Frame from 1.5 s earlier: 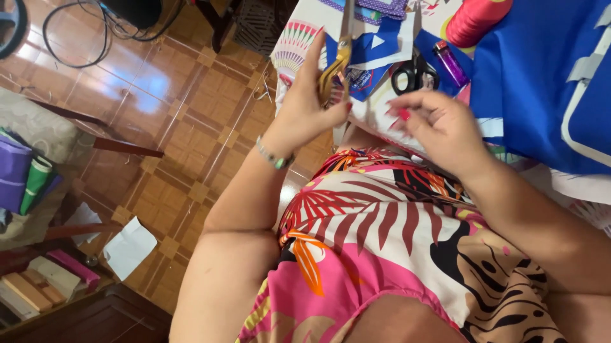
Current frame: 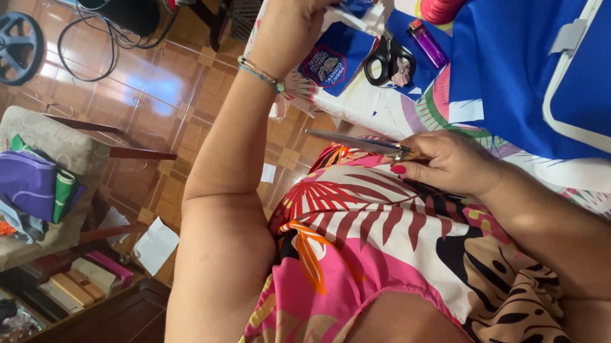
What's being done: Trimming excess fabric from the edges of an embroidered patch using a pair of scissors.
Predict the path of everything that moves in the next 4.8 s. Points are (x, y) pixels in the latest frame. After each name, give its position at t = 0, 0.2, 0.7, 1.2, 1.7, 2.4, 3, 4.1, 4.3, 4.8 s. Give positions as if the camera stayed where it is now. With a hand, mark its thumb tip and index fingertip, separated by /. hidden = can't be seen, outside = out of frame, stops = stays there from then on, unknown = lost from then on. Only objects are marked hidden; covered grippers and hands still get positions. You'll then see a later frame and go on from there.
gold-handled scissors: (393, 151) (387, 160) (388, 160) (395, 152) (396, 118) (404, 122) (394, 124) (388, 125) (390, 126) (395, 122)
blue embroidered patch: (329, 63) (329, 63) (330, 67) (330, 70) (332, 51) (348, 84) (339, 102) (331, 88) (330, 86) (335, 86)
blue fabric scrap with white backing: (361, 14) (336, 13) (392, 20) (396, 66) stops
left hand: (313, 13)/(339, 3) (289, 14)/(288, 22) (352, 21)/outside (332, 60)/(309, 45) (333, 43)/(314, 7) (332, 68)/(324, 62) (346, 97)/(347, 104) (351, 93)/(350, 93) (351, 92)/(346, 94) (355, 93)/(352, 91)
right hand: (399, 168)/(408, 162) (399, 171)/(390, 159) (399, 172)/(392, 159) (401, 172)/(389, 153) (424, 146)/(392, 133) (412, 169)/(411, 123) (409, 171)/(401, 135) (401, 168)/(390, 138) (403, 166)/(391, 143) (406, 163)/(394, 141)

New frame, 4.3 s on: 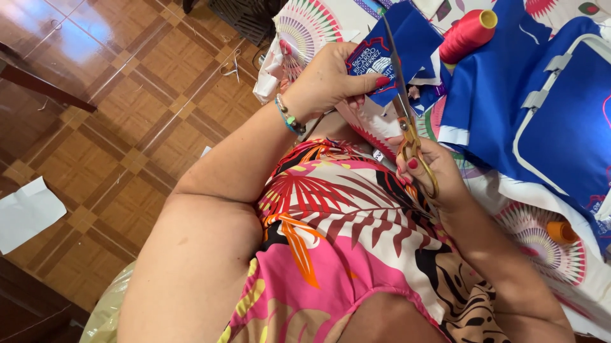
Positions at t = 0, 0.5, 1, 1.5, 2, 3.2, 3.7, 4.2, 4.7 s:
blue embroidered patch: (380, 65) (384, 66) (389, 69) (389, 69) (392, 73) (395, 76) (390, 77) (386, 82) (377, 83)
left hand: (388, 79)/(379, 81) (392, 81)/(385, 81) (396, 84)/(389, 84) (400, 83)/(390, 80) (402, 90)/(394, 85) (404, 94)/(398, 88) (398, 97)/(394, 91) (390, 100)/(388, 91) (392, 83)/(388, 79)
right hand: (407, 161)/(389, 142) (407, 160)/(391, 141) (409, 159)/(392, 139) (409, 156)/(392, 139) (406, 152)/(393, 138) (414, 151)/(400, 131) (412, 152)/(401, 134) (408, 157)/(402, 141) (409, 162)/(400, 146)

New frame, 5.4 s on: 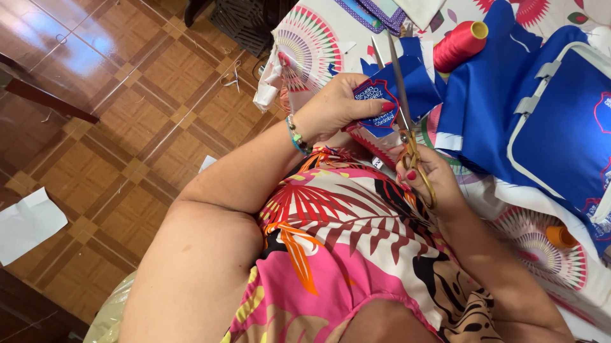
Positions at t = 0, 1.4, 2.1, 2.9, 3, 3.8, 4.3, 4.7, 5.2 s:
gold-handled scissors: (408, 133) (398, 140) (395, 140) (399, 138) (400, 137) (433, 121) (423, 113) (420, 116) (424, 117)
blue embroidered patch: (377, 105) (367, 112) (367, 115) (374, 118) (375, 120) (412, 100) (407, 94) (411, 95) (409, 104)
left hand: (392, 109)/(391, 101) (379, 108)/(378, 109) (378, 114)/(384, 112) (386, 105)/(387, 109) (386, 107)/(386, 111) (427, 82)/(426, 90) (425, 77)/(421, 85) (421, 75)/(422, 88) (413, 81)/(417, 93)
right hand: (409, 170)/(396, 150) (400, 178)/(388, 156) (393, 175)/(387, 155) (399, 176)/(386, 154) (399, 175)/(387, 151) (429, 160)/(416, 144) (421, 148)/(415, 132) (412, 150)/(409, 139) (419, 147)/(413, 141)

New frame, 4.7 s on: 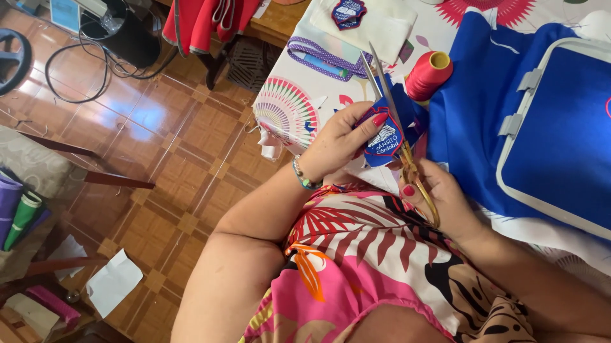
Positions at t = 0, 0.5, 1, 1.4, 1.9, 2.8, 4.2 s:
gold-handled scissors: (404, 149) (405, 151) (405, 153) (405, 150) (412, 154) (410, 160) (407, 159)
blue embroidered patch: (382, 136) (388, 140) (384, 139) (363, 128) (370, 145) (362, 149) (358, 146)
left hand: (386, 117)/(392, 127) (386, 119)/(395, 127) (384, 120)/(393, 128) (372, 113)/(371, 109) (381, 126)/(366, 131) (374, 137)/(360, 138) (369, 139)/(373, 133)
right hand: (402, 184)/(399, 172) (405, 182)/(400, 175) (401, 178)/(401, 176) (408, 181)/(401, 169) (422, 195)/(405, 169) (415, 194)/(409, 175) (411, 205)/(407, 178)

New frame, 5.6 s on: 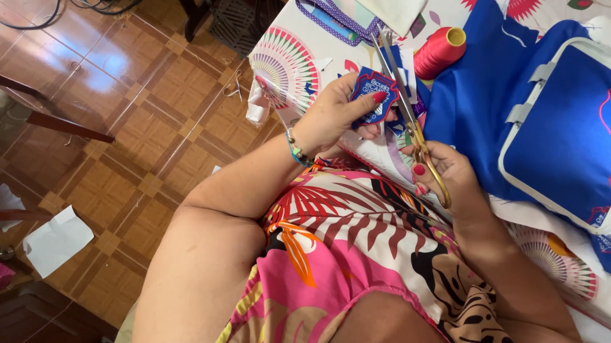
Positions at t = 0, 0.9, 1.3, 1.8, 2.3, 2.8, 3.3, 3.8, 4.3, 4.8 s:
gold-handled scissors: (413, 127) (431, 121) (416, 135) (416, 134) (418, 132) (422, 128) (425, 126) stops
blue embroidered patch: (373, 96) (369, 87) (372, 86) (381, 84) (400, 76) (411, 74) (417, 78) stops
left hand: (382, 94)/(384, 92) (378, 96)/(374, 93) (377, 96)/(371, 99) (382, 97)/(386, 86) (389, 65)/(386, 78) (398, 76)/(382, 89) (405, 77)/(397, 95) (408, 73)/(392, 99) (409, 73)/(392, 99) (409, 81)/(400, 92)
right hand: (413, 165)/(408, 149) (425, 156)/(415, 140) (413, 171)/(403, 148) (411, 170)/(403, 155) (414, 167)/(403, 152) (424, 163)/(405, 148) (426, 159)/(407, 144) stops

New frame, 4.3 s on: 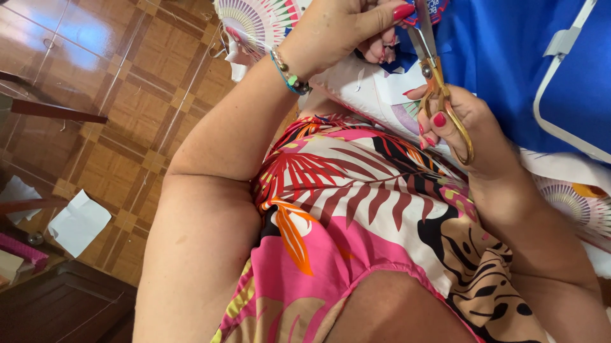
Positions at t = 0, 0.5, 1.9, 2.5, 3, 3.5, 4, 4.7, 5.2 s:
gold-handled scissors: (431, 71) (434, 69) (432, 73) (436, 64) (444, 59) (445, 61) (445, 63) (441, 72) (434, 72)
blue embroidered patch: (423, 10) (426, 8) (427, 9) outside (412, 5) (412, 6) (410, 4) (406, 7) (402, 4)
left hand: (408, 4)/(389, 42) (409, 15)/(399, 31) (408, 21)/(388, 43) (413, 21)/(418, 15) (419, 32)/(426, 18) (420, 30)/(429, 20) (420, 29)/(427, 19) (413, 31)/(416, 27) (409, 27)/(413, 22)
right hand: (430, 117)/(410, 98) (434, 114)/(413, 95) (428, 118)/(413, 101) (424, 107)/(417, 86) (438, 110)/(421, 79) (439, 110)/(418, 81) (440, 111)/(419, 87) (446, 117)/(418, 94) (430, 116)/(419, 97)

